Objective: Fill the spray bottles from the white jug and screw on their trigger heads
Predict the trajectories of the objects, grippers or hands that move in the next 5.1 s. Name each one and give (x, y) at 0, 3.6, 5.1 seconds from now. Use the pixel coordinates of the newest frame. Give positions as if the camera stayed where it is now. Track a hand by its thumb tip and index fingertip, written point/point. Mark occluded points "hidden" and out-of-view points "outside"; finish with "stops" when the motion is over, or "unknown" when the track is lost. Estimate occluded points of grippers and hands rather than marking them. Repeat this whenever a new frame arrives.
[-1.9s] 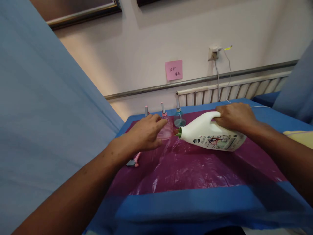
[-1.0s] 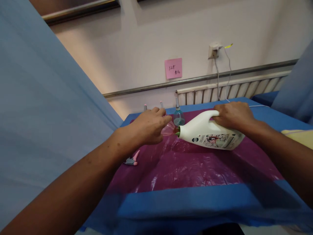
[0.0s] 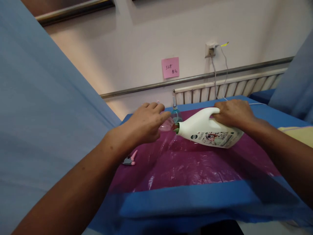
white jug with green spout: (211, 130) (237, 119) (237, 119)
clear pink spray bottle: (165, 124) (169, 142) (172, 142)
pink and grey trigger head: (130, 160) (141, 100) (172, 125)
left hand: (156, 128)/(169, 118) (174, 149)/(168, 132) (177, 149)/(172, 132)
right hand: (211, 114)/(216, 113) (127, 113)/(131, 102) (166, 133)/(168, 128)

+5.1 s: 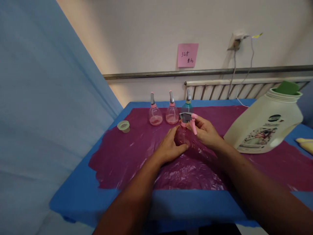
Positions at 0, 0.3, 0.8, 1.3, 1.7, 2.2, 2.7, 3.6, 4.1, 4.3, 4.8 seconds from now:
clear pink spray bottle: (183, 137) (184, 137) (184, 138) (185, 138) (186, 136) (186, 136) (189, 135) (194, 133) (190, 135) stops
left hand: (189, 146)/(184, 126) (189, 146)/(183, 126) (189, 146)/(185, 126) (190, 146)/(186, 124) (189, 145)/(182, 122) (189, 146)/(181, 121) (190, 144)/(181, 118) (188, 139)/(182, 119) stops
right hand: (183, 127)/(183, 122) (184, 129)/(183, 123) (182, 128)/(186, 122) (179, 128)/(184, 123) (187, 122)/(186, 123) (187, 124)/(183, 122) (182, 125)/(187, 121) (187, 124)/(185, 113) (181, 127)/(188, 115) (186, 127)/(188, 113) (183, 126)/(189, 118)

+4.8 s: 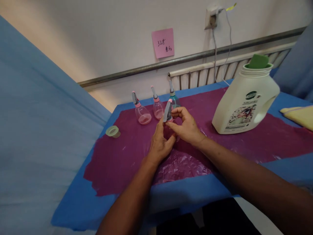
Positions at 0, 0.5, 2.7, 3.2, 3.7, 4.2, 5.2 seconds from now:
clear pink spray bottle: (169, 132) (169, 130) (190, 107) (195, 100) (195, 104) stops
pink and grey trigger head: (168, 112) (169, 111) (186, 85) (194, 82) (195, 85) stops
clear teal spray bottle: (174, 101) (174, 101) (174, 101) (174, 101) (174, 101) (176, 104) (170, 133)
green and grey trigger head: (171, 86) (171, 86) (171, 86) (171, 86) (171, 86) (172, 86) (169, 114)
left hand: (175, 134)/(167, 115) (176, 133)/(168, 115) (196, 106)/(186, 96) (202, 103)/(189, 98) (177, 97)/(164, 89) (176, 95)/(175, 92) (177, 133)/(169, 118)
right hand: (167, 123)/(172, 113) (171, 121)/(171, 107) (175, 127)/(169, 122) (178, 120)/(175, 111) (176, 122)/(173, 115) (176, 120)/(174, 115) (170, 126)/(174, 112)

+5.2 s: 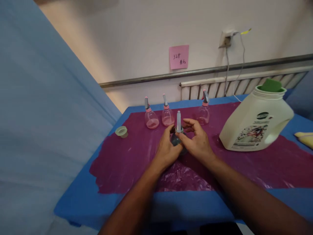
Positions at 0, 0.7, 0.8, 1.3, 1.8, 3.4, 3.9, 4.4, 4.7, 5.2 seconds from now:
white jug with green spout: (256, 121) (256, 121) (256, 121) (256, 121) (256, 121) (256, 121) (256, 121) (256, 121) (254, 121) (240, 123)
clear teal spray bottle: (177, 140) (174, 142) (174, 142) (173, 142) (173, 142) (173, 144) (177, 144) (183, 144) (184, 145) (184, 147)
green and grey trigger head: (179, 122) (177, 124) (177, 124) (177, 125) (183, 128) (128, 169) (129, 172) stops
left hand: (184, 141)/(177, 125) (186, 144)/(179, 132) (186, 144)/(179, 131) (187, 144)/(180, 131) (187, 145)/(180, 131) (187, 152)/(177, 130) unknown
right hand: (178, 133)/(183, 120) (177, 134)/(184, 117) (179, 134)/(184, 116) (178, 135)/(184, 116) (180, 134)/(183, 116) (126, 163)/(126, 165) (171, 148)/(161, 140) (270, 125)/(286, 112) (267, 121)/(265, 123) (254, 110)/(253, 113)

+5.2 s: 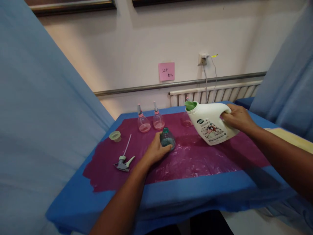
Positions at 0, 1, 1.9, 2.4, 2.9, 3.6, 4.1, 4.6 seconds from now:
white jug with green spout: (212, 123) (200, 127) (197, 130) (196, 130) (196, 129) (196, 130) (196, 130) hidden
clear teal spray bottle: (167, 140) (155, 136) (153, 137) (153, 135) (156, 132) stops
left hand: (171, 146)/(165, 135) (158, 145)/(153, 126) (150, 145)/(153, 129) (149, 144)/(155, 129) (148, 141)/(157, 125) stops
right hand: (221, 113)/(221, 115) (205, 114)/(207, 113) (196, 117)/(199, 115) (194, 117)/(197, 115) stops

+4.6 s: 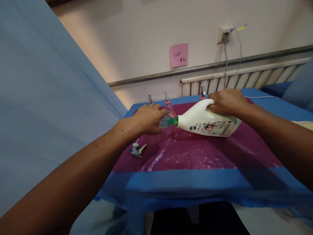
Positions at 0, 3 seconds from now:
clear teal spray bottle: (166, 121) (174, 110)
left hand: (159, 128)/(166, 116) (170, 120)/(176, 103)

